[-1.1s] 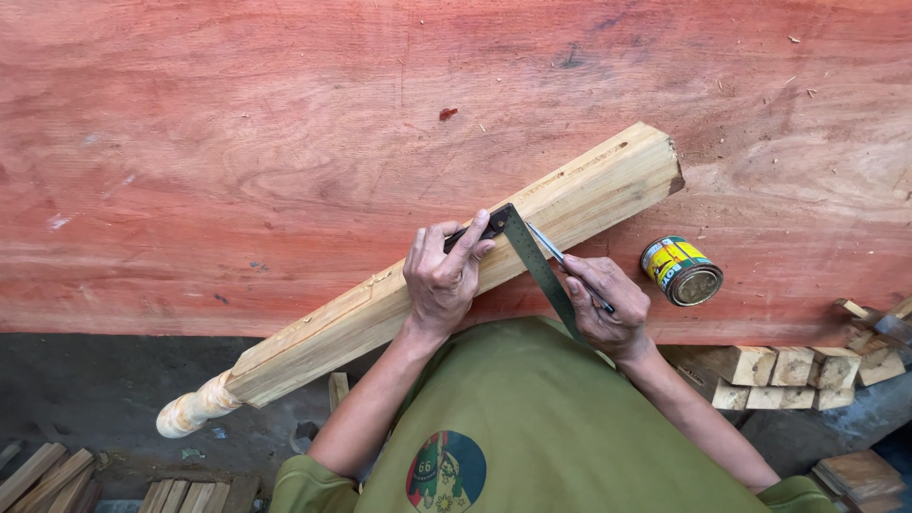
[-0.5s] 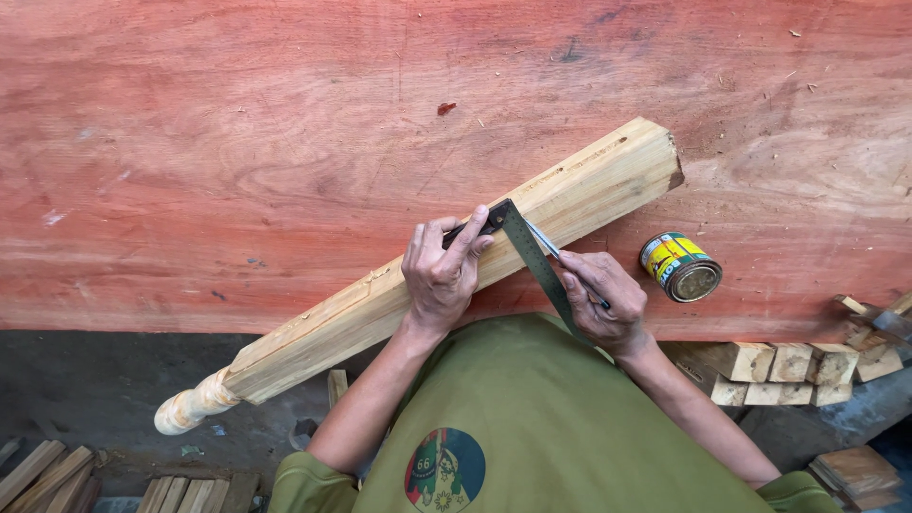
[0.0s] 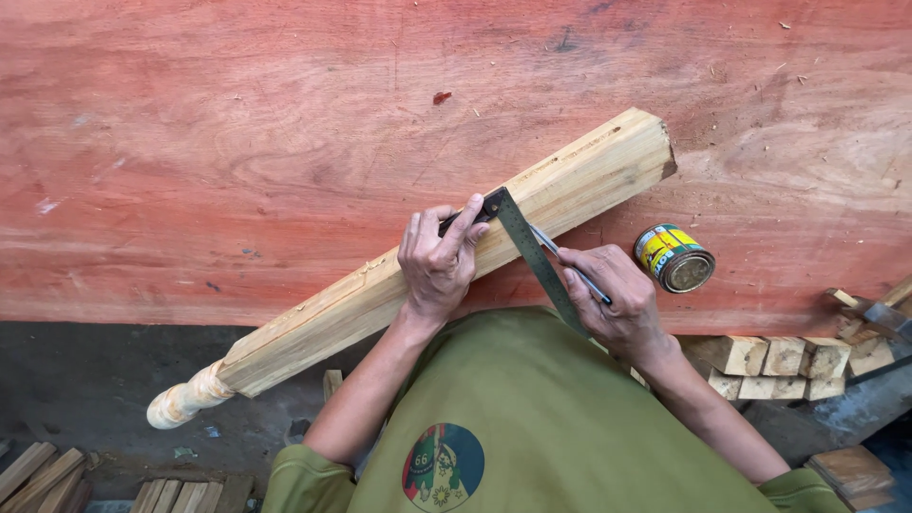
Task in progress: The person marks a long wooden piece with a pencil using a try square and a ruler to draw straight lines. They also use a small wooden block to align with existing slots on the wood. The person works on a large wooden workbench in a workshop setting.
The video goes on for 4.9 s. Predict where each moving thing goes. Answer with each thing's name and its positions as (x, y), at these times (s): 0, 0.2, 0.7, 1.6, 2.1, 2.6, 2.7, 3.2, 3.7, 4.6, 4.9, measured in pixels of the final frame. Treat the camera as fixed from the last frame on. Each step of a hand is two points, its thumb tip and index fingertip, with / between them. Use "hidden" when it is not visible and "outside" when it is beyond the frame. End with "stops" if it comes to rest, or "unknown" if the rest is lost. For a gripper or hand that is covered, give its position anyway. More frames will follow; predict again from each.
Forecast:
wooden leg with turned end and slots: (419, 268) (419, 268) (419, 268) (400, 307) (409, 291) (420, 309) (420, 308) (420, 308) (402, 287) (444, 246) (451, 249)
metal try square: (527, 247) (527, 247) (494, 319) (828, 243) (812, 213) (795, 195) (795, 193) (797, 199) (808, 207) (790, 209) (790, 209)
silver pen: (571, 266) (580, 282) (613, 448) hidden hidden hidden hidden hidden hidden (710, 291) (710, 291)
wooden marking gauge: (886, 313) (886, 313) (886, 313) (886, 313) (886, 313) (886, 313) (886, 313) (886, 313) (886, 313) (904, 283) outside
left hand: (485, 226)/(479, 199) (486, 227)/(478, 200) (431, 330)/(416, 317) (458, 327)/(431, 319) (431, 320)/(423, 311) (454, 321)/(438, 326) (454, 319)/(437, 324) (456, 321)/(437, 326) (441, 310)/(416, 295) (494, 269)/(419, 255) (497, 253)/(428, 227)
right hand: (569, 267)/(558, 253) (579, 285)/(567, 273) (590, 441)/(560, 401) (751, 310)/(760, 299) (739, 277)/(770, 266) (721, 266)/(751, 251) (721, 265)/(750, 250) (723, 267)/(752, 251) (726, 273)/(747, 251) (846, 286)/(835, 286) outside

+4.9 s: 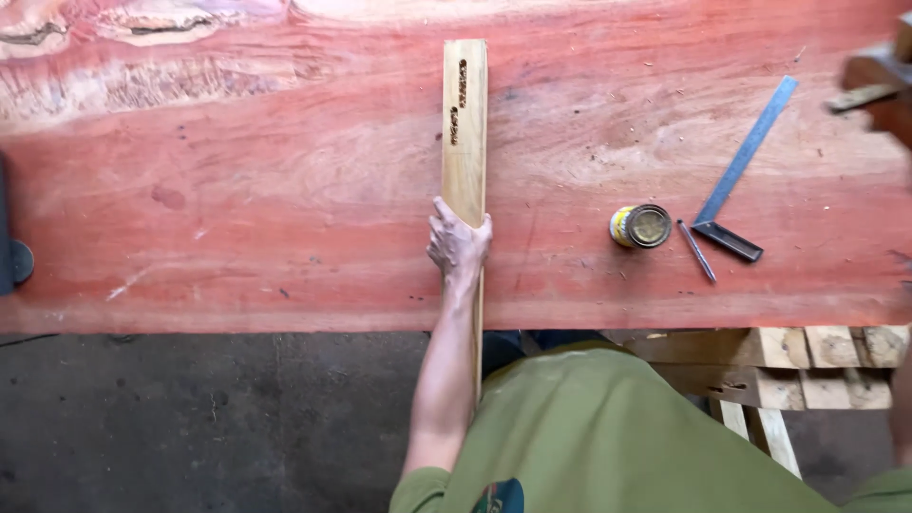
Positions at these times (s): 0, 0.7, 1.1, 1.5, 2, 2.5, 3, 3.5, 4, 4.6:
wooden leg with turned end and slots: (462, 249) (455, 239) (452, 237) stops
wooden marking gauge: (886, 88) (521, 114) (514, 115) (510, 109) (508, 91) (505, 91) (501, 76) (503, 33) (500, 39) (501, 24)
right hand: (854, 124)/(859, 127) (477, 121)/(478, 89) (475, 116)/(477, 92) (474, 114)/(475, 91) (474, 97)/(476, 72) (472, 100)/(473, 73) (468, 80)/(467, 57) (466, 42)/(464, 21) (465, 44)/(462, 23) (465, 32)/(463, 11)

